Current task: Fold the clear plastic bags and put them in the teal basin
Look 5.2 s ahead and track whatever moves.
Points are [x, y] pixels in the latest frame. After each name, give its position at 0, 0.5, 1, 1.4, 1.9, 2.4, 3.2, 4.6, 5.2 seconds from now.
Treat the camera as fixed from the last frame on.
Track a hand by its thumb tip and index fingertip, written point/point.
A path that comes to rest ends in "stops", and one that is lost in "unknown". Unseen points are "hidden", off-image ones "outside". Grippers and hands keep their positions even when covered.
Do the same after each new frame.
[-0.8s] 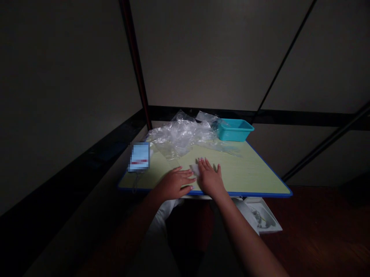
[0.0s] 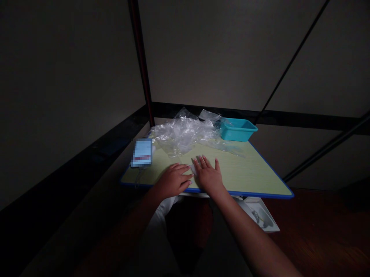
small folded clear plastic bag: [193, 169] [192, 170] [193, 173] [195, 172] [195, 170] [194, 171] [199, 170] stops
teal plastic basin: [238, 129] [238, 129] [238, 129] [238, 129] [238, 129] [238, 129] [238, 129] [236, 129] [265, 129]
left hand: [190, 182]/[194, 177] [190, 180]/[194, 178] [189, 180]/[193, 179] [190, 181]/[193, 179] [190, 181]/[196, 174] [191, 181]/[195, 176] [200, 174]/[203, 165] unknown
right hand: [197, 171]/[194, 159] [195, 171]/[192, 160] [201, 176]/[192, 165] [202, 188]/[195, 174] [200, 192]/[193, 177] [201, 195]/[197, 176] [200, 196]/[198, 175] [235, 131]/[240, 129] [263, 137]/[272, 135]

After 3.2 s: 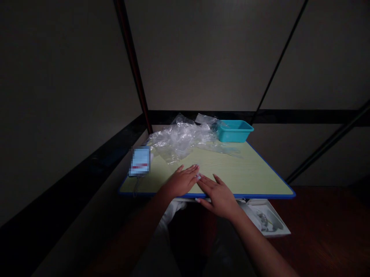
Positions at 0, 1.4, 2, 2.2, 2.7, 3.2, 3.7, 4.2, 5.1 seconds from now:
small folded clear plastic bag: [197, 174] [199, 174] [199, 174] [199, 174] [199, 174] [198, 176] [191, 174] [191, 176] [189, 178]
teal plastic basin: [234, 131] [233, 131] [260, 128] [265, 147] [255, 162] stops
right hand: [199, 201]/[196, 179] [232, 133]/[237, 130] [259, 136]/[268, 134] [267, 160]/[274, 157] [258, 175]/[264, 169] [202, 187]/[199, 172] [190, 181]/[190, 167] [192, 180]/[192, 166] [188, 187]/[186, 174]

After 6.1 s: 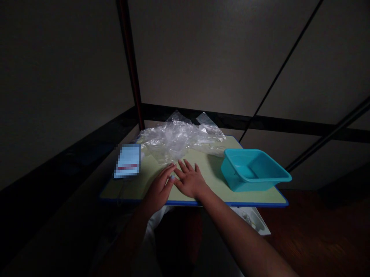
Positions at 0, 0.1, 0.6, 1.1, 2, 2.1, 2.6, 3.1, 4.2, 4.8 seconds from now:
small folded clear plastic bag: hidden hidden [187, 181] [185, 180] [188, 179] [188, 179] [200, 174] [230, 162] [237, 165] [238, 166]
left hand: [173, 178]/[177, 167] [173, 178]/[178, 168] [185, 193]/[189, 186] [187, 195]/[190, 189] [187, 196]/[192, 189] [186, 195]/[191, 189] [201, 170]/[199, 168] [236, 160]/[230, 161] [215, 155]/[218, 164] [217, 158]/[220, 168]
right hand: [172, 179]/[173, 166] [172, 180]/[172, 166] [201, 169]/[202, 173] [192, 171]/[201, 171] [191, 172]/[194, 180] [193, 174]/[194, 179] [208, 167]/[209, 174] [242, 159]/[236, 156] [238, 164]/[237, 162] [240, 160]/[238, 160]

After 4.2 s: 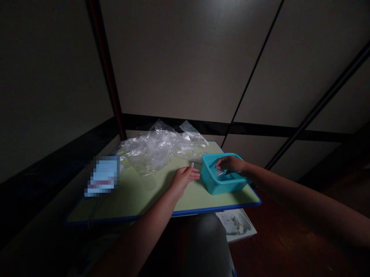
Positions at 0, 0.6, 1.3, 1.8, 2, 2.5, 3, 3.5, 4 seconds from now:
left hand: [195, 163]/[198, 171] [196, 165]/[200, 175] [197, 166]/[201, 176] [197, 166]/[200, 176] [197, 166]/[201, 176] [195, 165]/[201, 177] [194, 165]/[201, 177] [197, 167]/[201, 176] [204, 172]/[206, 175]

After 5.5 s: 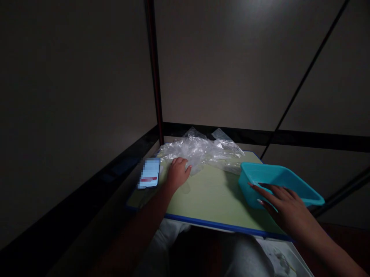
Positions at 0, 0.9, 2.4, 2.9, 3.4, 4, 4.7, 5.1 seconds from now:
clear plastic bag: hidden [199, 158] [208, 161] [207, 169] [210, 190] [213, 204] [207, 203] [207, 202]
left hand: [190, 166]/[190, 162] [198, 168]/[197, 165] [206, 168]/[203, 157] [201, 163]/[199, 165] [193, 178]/[193, 185] [208, 203]/[207, 196] [207, 199]/[209, 187] [202, 194]/[203, 189]
right hand: [261, 200]/[252, 185] [204, 167]/[202, 162] [212, 159]/[210, 157] [207, 171]/[205, 166] [224, 185]/[218, 178] [220, 196]/[213, 185] [211, 195]/[209, 188] [218, 191]/[217, 195]

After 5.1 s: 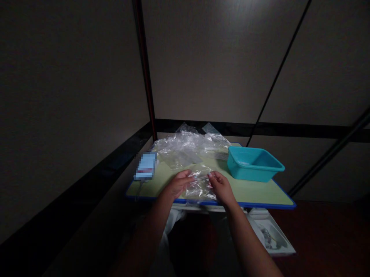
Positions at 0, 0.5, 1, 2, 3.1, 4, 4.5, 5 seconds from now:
clear plastic bag: [200, 185] [201, 179] [204, 181] [207, 181] [204, 184] [199, 178] stops
left hand: [196, 178]/[196, 175] [191, 172]/[192, 173] [185, 165]/[187, 176] [196, 181]/[200, 172] [196, 179]/[201, 178] [186, 167]/[186, 163] [207, 193]/[205, 176] [209, 200]/[210, 180]
right hand: [209, 175]/[209, 179] [211, 169]/[210, 173] [217, 171]/[214, 172] [209, 161]/[211, 156] [212, 159]/[213, 163] [213, 163]/[214, 166] [210, 163]/[212, 165] [206, 168]/[204, 165]

